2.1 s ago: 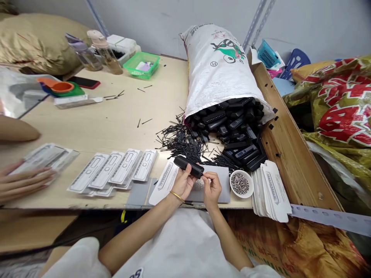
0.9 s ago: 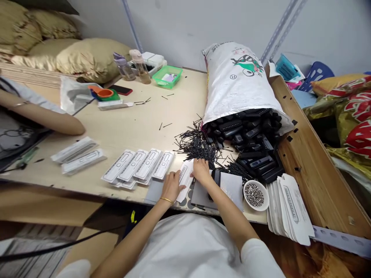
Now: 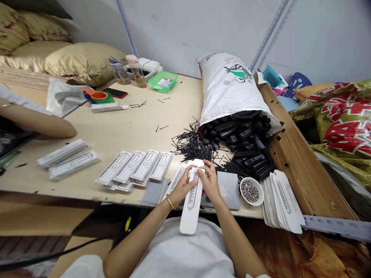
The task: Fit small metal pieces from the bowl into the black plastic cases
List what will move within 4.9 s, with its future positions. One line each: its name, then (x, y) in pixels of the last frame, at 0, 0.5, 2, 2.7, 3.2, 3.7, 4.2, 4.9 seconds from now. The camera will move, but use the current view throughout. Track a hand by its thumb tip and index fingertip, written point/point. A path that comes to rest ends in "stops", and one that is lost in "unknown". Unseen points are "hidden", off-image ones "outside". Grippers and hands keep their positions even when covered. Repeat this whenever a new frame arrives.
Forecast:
black plastic case: hidden hidden (209, 193) (209, 167) (212, 175) hidden hidden hidden
white printed cardboard box: (192, 197) (199, 200) (195, 194) (207, 170) (210, 173) (207, 172) (158, 163) (155, 165)
left hand: (200, 179)/(196, 166) (208, 186)/(196, 166) (197, 199)/(203, 179) (213, 176)/(207, 158) (214, 180)/(212, 169) (215, 179)/(207, 162) (175, 161)/(165, 151) (216, 136)/(212, 128)
right hand: (200, 168)/(198, 169) (207, 166)/(208, 171) (213, 196)/(205, 189) (226, 156)/(227, 151) (217, 168)/(219, 158) (212, 174)/(208, 171) (235, 175)/(233, 172) (248, 185)/(245, 183)

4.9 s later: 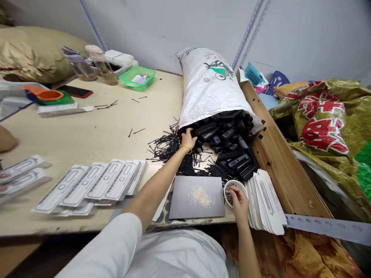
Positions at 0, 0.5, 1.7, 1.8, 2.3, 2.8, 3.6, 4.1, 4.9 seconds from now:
black plastic case: (195, 139) (188, 170) (183, 177) (182, 177) (179, 177) (182, 177) (183, 189) (181, 189) hidden
white printed cardboard box: (162, 202) (162, 202) (162, 202) (162, 202) (162, 202) (162, 202) (152, 193) (156, 191) (166, 205)
left hand: (197, 138)/(193, 130) (196, 179)/(194, 168) (186, 172)/(187, 173) (185, 173)/(187, 173) (183, 173)/(184, 172) (185, 174)/(186, 174) (178, 188)/(171, 179) (164, 188)/(166, 185) (177, 184)/(177, 171)
right hand: (231, 189)/(229, 187) (209, 182)/(209, 180) (203, 185)/(200, 187) (202, 186)/(199, 188) (199, 186)/(196, 188) (202, 187)/(199, 189) (183, 180)/(182, 182) (178, 178)/(176, 177) (182, 176)/(181, 173)

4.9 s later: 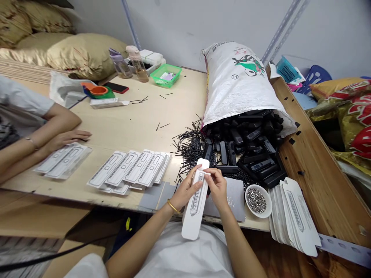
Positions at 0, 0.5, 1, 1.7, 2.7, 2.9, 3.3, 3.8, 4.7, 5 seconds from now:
black plastic case: hidden hidden hidden (217, 170) (210, 176) (210, 175) hidden hidden hidden hidden
white printed cardboard box: (195, 199) (199, 207) (205, 180) (198, 185) (211, 178) (210, 177) (200, 172) (210, 179) (211, 180) (152, 162)
left hand: (203, 181)/(201, 168) (208, 186)/(195, 165) (210, 191)/(205, 163) (200, 187)/(203, 169) (210, 183)/(212, 163) (209, 183)/(209, 165) (204, 175)/(199, 160) (217, 183)/(212, 167) (211, 181)/(206, 167) (168, 154)/(157, 149)
right hand: (207, 173)/(206, 170) (209, 171)/(209, 173) (219, 161)/(216, 160) (221, 167)/(228, 161) (230, 176)/(227, 182) (217, 174)/(220, 162) (201, 174)/(199, 171) (217, 175)/(214, 172) (218, 187)/(216, 177) (236, 187)/(232, 183)

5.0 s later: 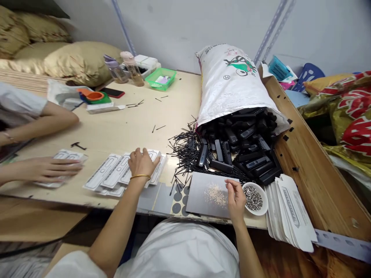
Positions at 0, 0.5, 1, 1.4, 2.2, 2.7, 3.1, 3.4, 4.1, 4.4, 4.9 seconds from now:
white printed cardboard box: (147, 164) (132, 167) (95, 164) stops
black plastic case: (203, 155) (203, 155) (203, 155) (203, 155) (203, 155) (203, 155) (203, 155) (203, 155) (203, 155) (203, 155) (206, 173)
black plastic case: hidden hidden hidden hidden hidden (202, 144) (208, 152) stops
pile of thin black sticks: (186, 150) (186, 150) (188, 150) (188, 152) (186, 166) (187, 165) (189, 170) (188, 165) (189, 164) (188, 168) (188, 161)
stack of white printed boxes: (121, 173) (112, 173) (95, 172) stops
left hand: (163, 155)/(152, 150) (156, 167)/(153, 150) (194, 159)/(190, 152) (187, 138)/(180, 132) (175, 120)/(170, 115) (197, 135)/(200, 132) (203, 147)/(203, 139) (188, 166)/(187, 150) (184, 145)/(184, 137) (199, 154)/(199, 144) (203, 170)/(213, 170)
right hand: (230, 185)/(227, 182) (237, 185)/(235, 183) (246, 190)/(244, 191) (245, 190)/(244, 190) unknown

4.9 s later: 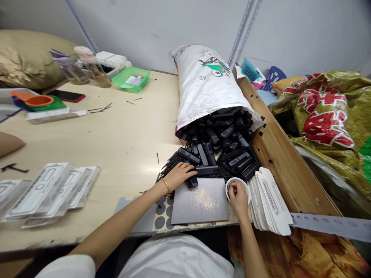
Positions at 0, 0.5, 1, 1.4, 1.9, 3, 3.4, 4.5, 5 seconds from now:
black plastic case: (191, 178) (195, 179) (177, 182) (185, 183) (184, 183) (124, 149) stops
black plastic case: (189, 156) (189, 156) (189, 156) (189, 156) (189, 156) (191, 155) (192, 168) (190, 177) (191, 187)
left hand: (188, 176)/(198, 174) (190, 172)/(201, 173) (178, 175)/(178, 171) (179, 178)/(182, 174) (180, 178)/(180, 176) (182, 154)/(190, 148) (194, 167)/(195, 163) (190, 176)/(191, 175) (194, 195)/(192, 185)
right hand: (232, 188)/(231, 188) (236, 188)/(237, 186) (207, 186)/(207, 187) (203, 196)/(201, 196) (202, 195)/(199, 196) (234, 187)/(232, 187) (227, 187)/(226, 187) (206, 191)/(204, 190) (226, 193)/(223, 191)

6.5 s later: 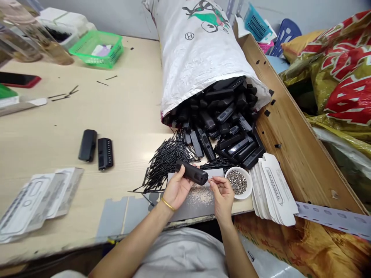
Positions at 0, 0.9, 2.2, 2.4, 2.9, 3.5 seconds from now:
black plastic case: (192, 172) (192, 177) (115, 138) stops
black plastic case: (197, 144) (197, 144) (198, 144) (195, 160) (192, 168) (188, 168)
left hand: (185, 167)/(189, 164) (185, 173)/(190, 168) (203, 150)/(188, 129) (200, 162)/(193, 147) (192, 163)/(192, 159) (190, 165)/(184, 161)
right hand: (212, 181)/(212, 180) (210, 182)/(207, 183) (230, 179)/(228, 176) (216, 178)/(213, 177) (212, 181)/(209, 182) (206, 182)/(203, 182)

